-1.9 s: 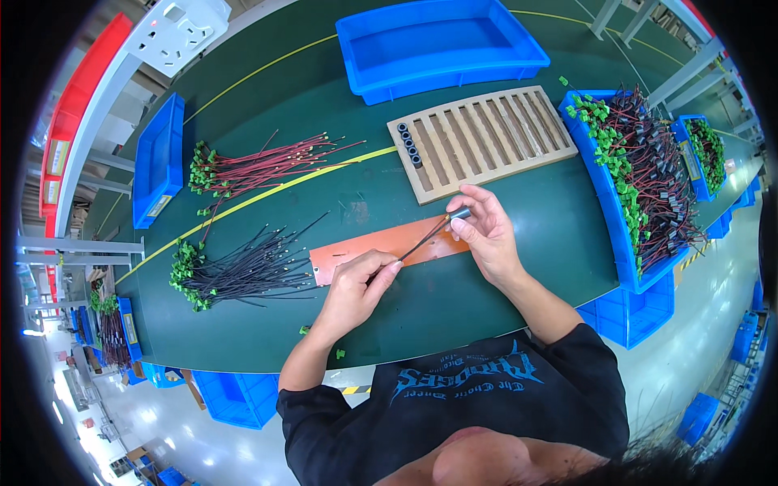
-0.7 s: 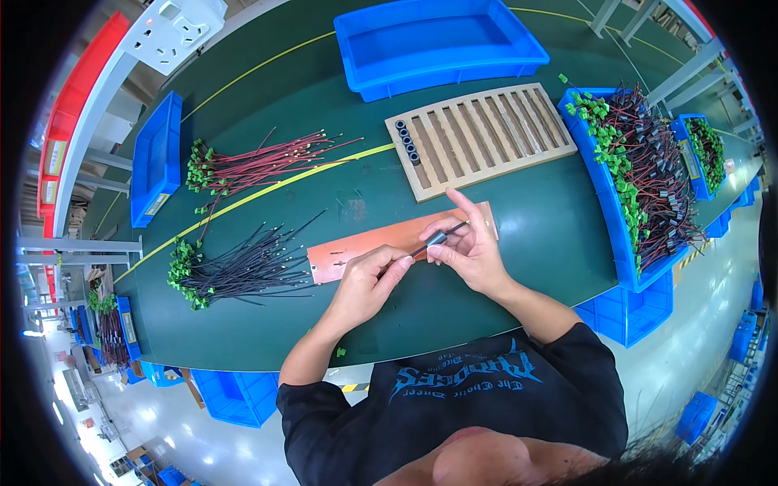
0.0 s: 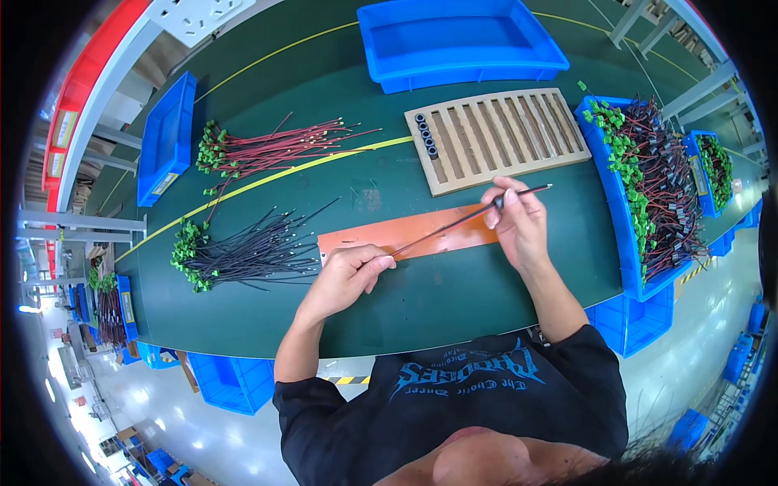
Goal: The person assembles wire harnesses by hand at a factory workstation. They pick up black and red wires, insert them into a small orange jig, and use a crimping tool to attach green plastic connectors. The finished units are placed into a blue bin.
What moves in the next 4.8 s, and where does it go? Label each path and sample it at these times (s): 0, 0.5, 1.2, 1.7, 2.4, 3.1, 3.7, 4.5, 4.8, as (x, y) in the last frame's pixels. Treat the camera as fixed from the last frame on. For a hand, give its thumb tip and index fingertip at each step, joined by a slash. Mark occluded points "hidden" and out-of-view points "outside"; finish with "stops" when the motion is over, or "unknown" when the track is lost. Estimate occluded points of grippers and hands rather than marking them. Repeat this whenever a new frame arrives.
red and black wire pair with green connectors: (438, 232) (445, 238) (418, 241) (420, 244) (421, 235) (421, 236) (419, 237) (372, 246) (377, 220)
black ferrite core: (500, 202) (421, 244) (398, 244) (394, 247) (399, 239) (396, 239) (397, 240) (398, 233) (398, 230)
left hand: (390, 261)/(393, 266) (361, 265)/(364, 255) (342, 256)/(343, 243) (341, 249)/(342, 239) (350, 274)/(343, 255) (342, 261)/(342, 251) (346, 260)/(345, 242) (383, 257)/(387, 238) (308, 226)/(310, 199)
right hand: (503, 201)/(487, 183) (422, 246)/(408, 234) (400, 246)/(389, 235) (393, 252)/(382, 244) (395, 242)/(388, 238) (395, 245)/(384, 235) (396, 246)/(388, 236) (390, 243)/(389, 231) (387, 237)/(386, 231)

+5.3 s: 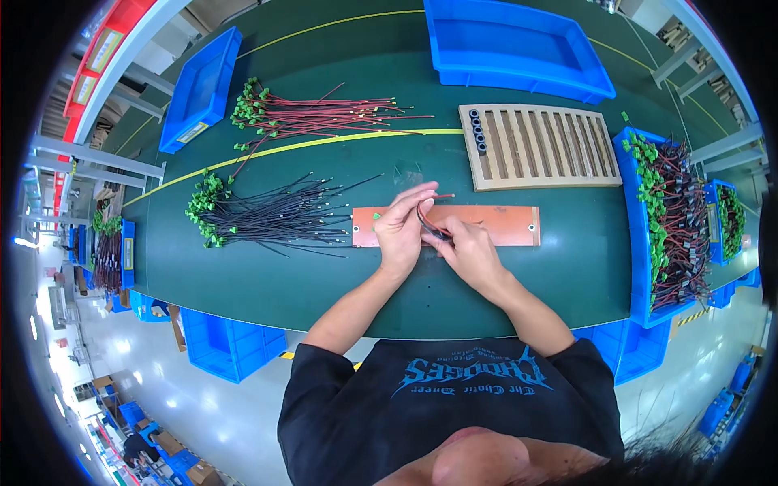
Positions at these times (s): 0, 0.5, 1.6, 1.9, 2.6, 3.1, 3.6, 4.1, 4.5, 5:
red and black wire pair with green connectors: (425, 224) (449, 215) (456, 231) (462, 232) (461, 231) (453, 241) (475, 223) (478, 224) (478, 225) (475, 219)
black ferrite core: (442, 236) (459, 223) (467, 217) (465, 220) (461, 223) (455, 232) (473, 223) (474, 226) (476, 227) (467, 223)
left hand: (427, 202)/(432, 192) (423, 199)/(426, 191) (434, 233)/(440, 233) (444, 227)/(448, 227) (442, 232)/(447, 232) (450, 239)/(448, 221) (471, 226)/(474, 218) (468, 228)/(469, 229) (466, 227)/(467, 226) (460, 221)/(463, 220)
right hand: (429, 237)/(438, 225) (461, 226)/(463, 213) (473, 213)/(477, 212) (472, 215)/(475, 213) (477, 225)/(473, 211) (484, 221)/(487, 218) (508, 213)/(502, 210) (496, 215)/(490, 216) (503, 210)/(491, 211) (486, 213)/(482, 219)

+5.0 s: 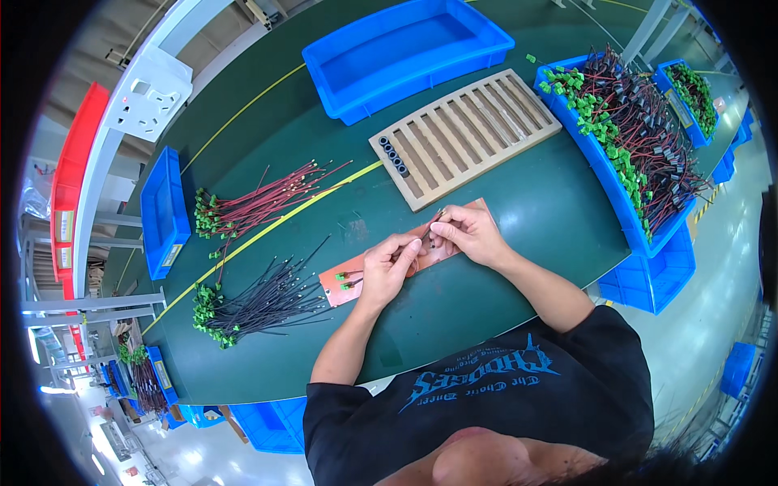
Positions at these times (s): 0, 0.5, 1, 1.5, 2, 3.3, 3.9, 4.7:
red and black wire pair with green connectors: (428, 236) (430, 242) (412, 261) (414, 255) stops
black ferrite core: (423, 242) (428, 244) (411, 258) (412, 255) (415, 251) stops
left hand: (415, 244)/(419, 241) (420, 246)/(424, 246) (419, 278)/(404, 261) (413, 264)/(407, 253) (417, 259)/(408, 245) (405, 257)/(406, 250) (410, 264)/(412, 249) (415, 260)/(411, 252)
right hand: (433, 226)/(434, 233) (436, 230)/(437, 235) (439, 234)/(445, 237) (446, 234)/(455, 232) (451, 231)/(454, 226) (450, 230)/(453, 225) (451, 231)/(453, 226) (455, 228)/(461, 226)

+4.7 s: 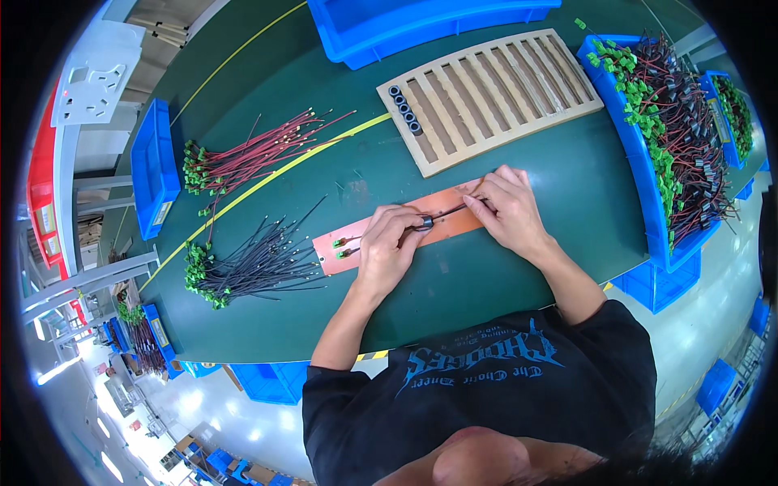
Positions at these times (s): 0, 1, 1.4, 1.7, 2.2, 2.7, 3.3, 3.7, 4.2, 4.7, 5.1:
red and black wire pair with green connectors: (424, 222) (428, 220) (444, 212) (470, 200) (443, 210) (420, 222) (406, 203) (410, 219) (405, 241) (446, 230) (454, 238)
black ferrite core: (424, 222) (431, 219) (435, 217) (434, 217) (434, 216) (427, 216) (421, 223) (415, 229) (406, 239) (445, 239) (452, 245)
left hand: (421, 230)/(417, 222) (433, 225)/(428, 208) (447, 205)/(444, 188) (460, 206)/(458, 204) (435, 211)/(433, 194) (417, 225)/(412, 216) (405, 215)/(401, 208) (402, 224)/(404, 217) (405, 243)/(411, 219) (441, 244)/(456, 230) (450, 251)/(462, 247)
right hand: (470, 200)/(477, 199) (479, 195)/(491, 201) (478, 192)/(489, 195) (475, 195)/(484, 197) (477, 189)/(485, 191) (428, 245)/(421, 197) (422, 197)/(427, 187) (428, 222)/(431, 205) (423, 225)/(388, 219) (450, 191)/(442, 201) (460, 187)/(451, 204)

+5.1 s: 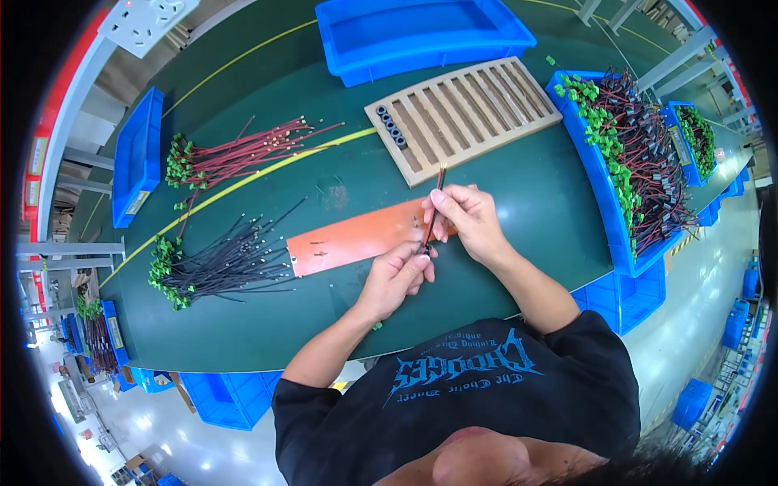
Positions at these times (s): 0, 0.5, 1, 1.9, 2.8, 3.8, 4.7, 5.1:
red and black wire pair with green connectors: (427, 243) (451, 256) (693, 144) hidden hidden hidden hidden hidden
black ferrite core: (424, 252) (452, 254) (693, 144) hidden hidden hidden hidden hidden
second red and black wire pair with green connectors: hidden hidden hidden hidden hidden (132, 241) (145, 241) (215, 230)
left hand: (422, 257)/(433, 255) (419, 266)/(429, 253) (433, 284)/(434, 270) (435, 277)/(436, 267) (189, 183)/(192, 177) (166, 257)/(162, 250) (143, 265)/(138, 251) (212, 244)/(209, 232)
right hand: (436, 193)/(426, 210) (462, 231)/(452, 245) (700, 133)/(687, 129) (392, 147)/(398, 126) (402, 142)/(402, 128) (403, 140)/(399, 128) (495, 317)/(533, 374) (385, 318)/(349, 270)

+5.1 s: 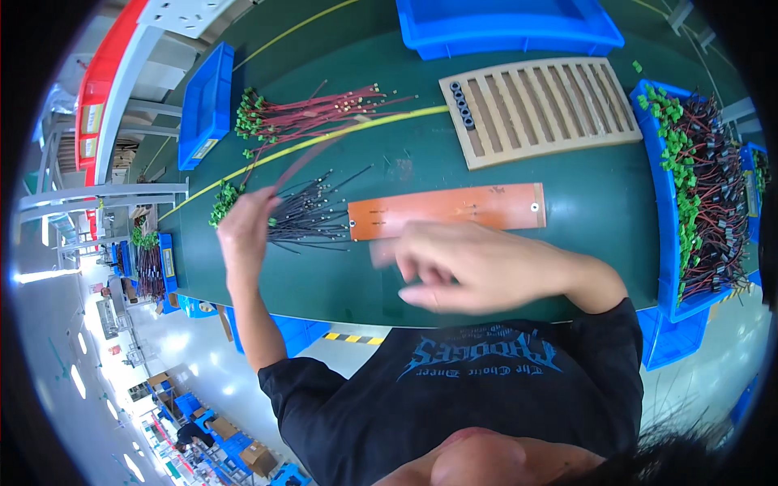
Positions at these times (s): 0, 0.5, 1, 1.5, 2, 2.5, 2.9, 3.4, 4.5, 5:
second red and black wire pair with green connectors: (277, 188) (397, 223) (440, 230) (431, 232) (411, 224) (412, 221) (421, 218) (419, 219) (452, 211) (488, 202)
second black ferrite core: (469, 126) (469, 126) (469, 126) (469, 126) (469, 126) (496, 112) (495, 158) (489, 166) (499, 173) (482, 202)
left hand: (274, 201)/(271, 190) (352, 251)/(353, 242) (430, 235)/(434, 233) (424, 238)/(433, 234) (437, 212)/(441, 210) (450, 196)/(456, 198) (450, 202)/(456, 207) (450, 205)/(455, 207) (450, 214)/(456, 217) (432, 234)/(435, 228)
right hand: (418, 307)/(395, 254) (455, 196)/(437, 197) (489, 198)/(467, 186) (479, 206)/(479, 175) (491, 165)/(488, 150) (500, 113)/(499, 106) (510, 157)/(497, 141) (504, 165)/(493, 150) (515, 169)/(499, 159) (480, 210)/(464, 199)

